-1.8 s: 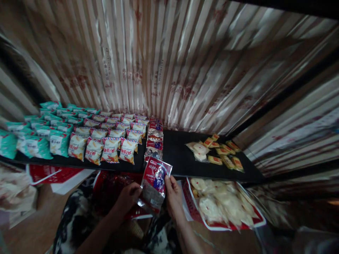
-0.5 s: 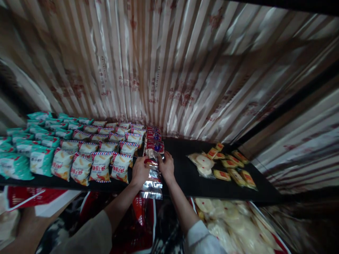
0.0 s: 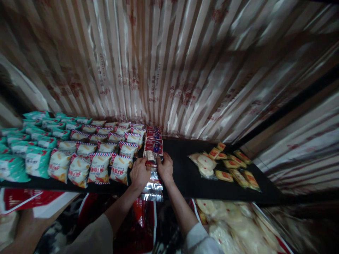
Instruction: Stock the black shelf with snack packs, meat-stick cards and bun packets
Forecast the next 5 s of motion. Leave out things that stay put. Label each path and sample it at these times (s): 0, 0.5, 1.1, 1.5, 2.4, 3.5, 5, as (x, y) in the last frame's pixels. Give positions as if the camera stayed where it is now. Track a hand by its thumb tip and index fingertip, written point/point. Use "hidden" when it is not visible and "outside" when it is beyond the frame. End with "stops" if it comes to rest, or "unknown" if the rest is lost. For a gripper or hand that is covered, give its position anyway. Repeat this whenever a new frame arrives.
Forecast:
red and silver meat-stick pack: hidden hidden hidden hidden hidden (152, 201) (152, 169)
left hand: (146, 167)/(147, 160) (146, 170)/(146, 160) (128, 215)/(134, 210) (107, 224)/(111, 221) (118, 221)/(123, 218) (138, 224)/(140, 221) (146, 181)/(146, 172)
right hand: (159, 157)/(160, 152) (162, 159)/(164, 152) (136, 216)/(130, 207) (125, 232)/(119, 228) unknown

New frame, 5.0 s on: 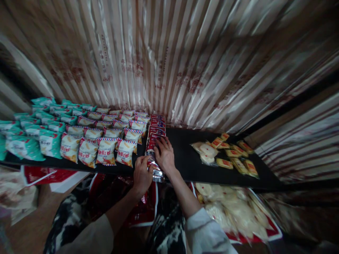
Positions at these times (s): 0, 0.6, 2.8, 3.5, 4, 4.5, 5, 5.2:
red and silver meat-stick pack: hidden hidden hidden hidden (117, 206) (127, 215) (135, 194) (144, 186)
right hand: (156, 148)/(156, 141) (150, 149)/(152, 140) (128, 205)/(123, 200) (126, 202)/(120, 196) (126, 203)/(124, 197) (133, 208)/(133, 198) (158, 192)/(161, 178) (158, 196)/(161, 184)

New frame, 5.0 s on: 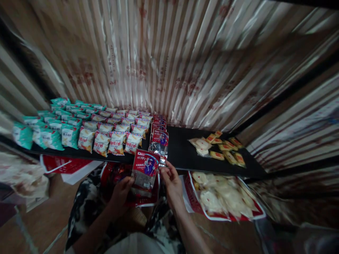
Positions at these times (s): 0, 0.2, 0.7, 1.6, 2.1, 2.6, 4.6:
red and silver meat-stick pack: (144, 173) (151, 167) (175, 152) (161, 134) stops
left hand: (134, 179)/(134, 186) (140, 176)/(141, 182) (159, 168)/(162, 168) (158, 157)/(162, 149) (158, 157)/(161, 149) (159, 157)/(162, 149) (134, 199)/(139, 196)
right hand: (162, 169)/(164, 162) (162, 173)/(164, 167) (179, 161)/(180, 156) (167, 134)/(168, 131) (162, 136)/(166, 133) (157, 137)/(160, 133) (129, 182)/(131, 184)

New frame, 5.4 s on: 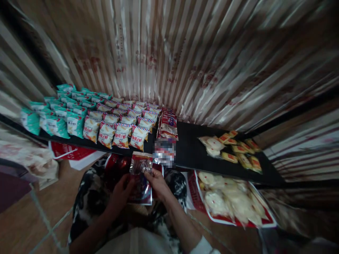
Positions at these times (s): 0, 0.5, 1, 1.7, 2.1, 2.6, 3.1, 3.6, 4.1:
red and silver meat-stick pack: (141, 178) (158, 170) (191, 156) (184, 138) (177, 122) (172, 120) (170, 115) (170, 113) hidden
left hand: (134, 179)/(134, 176) (154, 165)/(152, 163) (170, 154)/(172, 156) (173, 146)/(176, 141) (171, 135)/(174, 129) (168, 132)/(172, 127) (170, 123)/(173, 121) (169, 123)/(172, 121) (173, 126)/(172, 120)
right hand: (143, 171)/(142, 174) (176, 165)/(179, 153) unknown

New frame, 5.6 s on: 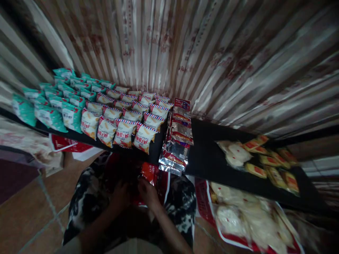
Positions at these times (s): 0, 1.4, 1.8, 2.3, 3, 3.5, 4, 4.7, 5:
red and silver meat-stick pack: hidden (138, 192) (166, 183) (191, 141) (184, 115) (183, 113) stops
left hand: (125, 190)/(130, 184) (132, 191)/(141, 189) (167, 174)/(177, 168) (184, 154)/(186, 142) (183, 123)/(183, 119) (182, 126)/(181, 121) (181, 128)/(182, 120) (141, 185)/(145, 178) (127, 177)/(129, 171)
right hand: (140, 185)/(136, 179) (140, 198)/(137, 197) (166, 193)/(165, 185) (206, 140)/(200, 137) (192, 118)/(197, 110) (188, 120)/(189, 117) (190, 119)/(190, 116) (146, 180)/(140, 173) (135, 186)/(130, 182)

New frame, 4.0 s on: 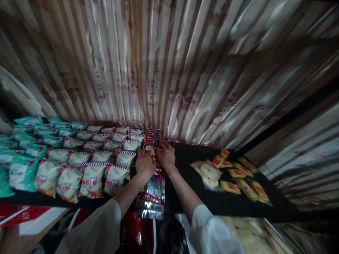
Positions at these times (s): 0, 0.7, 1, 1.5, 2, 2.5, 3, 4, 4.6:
red and silver meat-stick pack: hidden hidden hidden hidden (103, 249) outside outside (164, 227) (159, 162)
left hand: (151, 159)/(151, 151) (114, 251)/(121, 237) (97, 243)/(101, 230) (87, 238)/(91, 238) (91, 247)/(100, 244) outside outside (149, 238)/(153, 220) (151, 169)/(156, 161)
right hand: (159, 148)/(159, 145) (118, 242)/(111, 232) outside/(103, 250) (109, 248)/(104, 247) (108, 238)/(109, 234) outside outside/(109, 247) (172, 218)/(168, 212) (166, 159)/(167, 153)

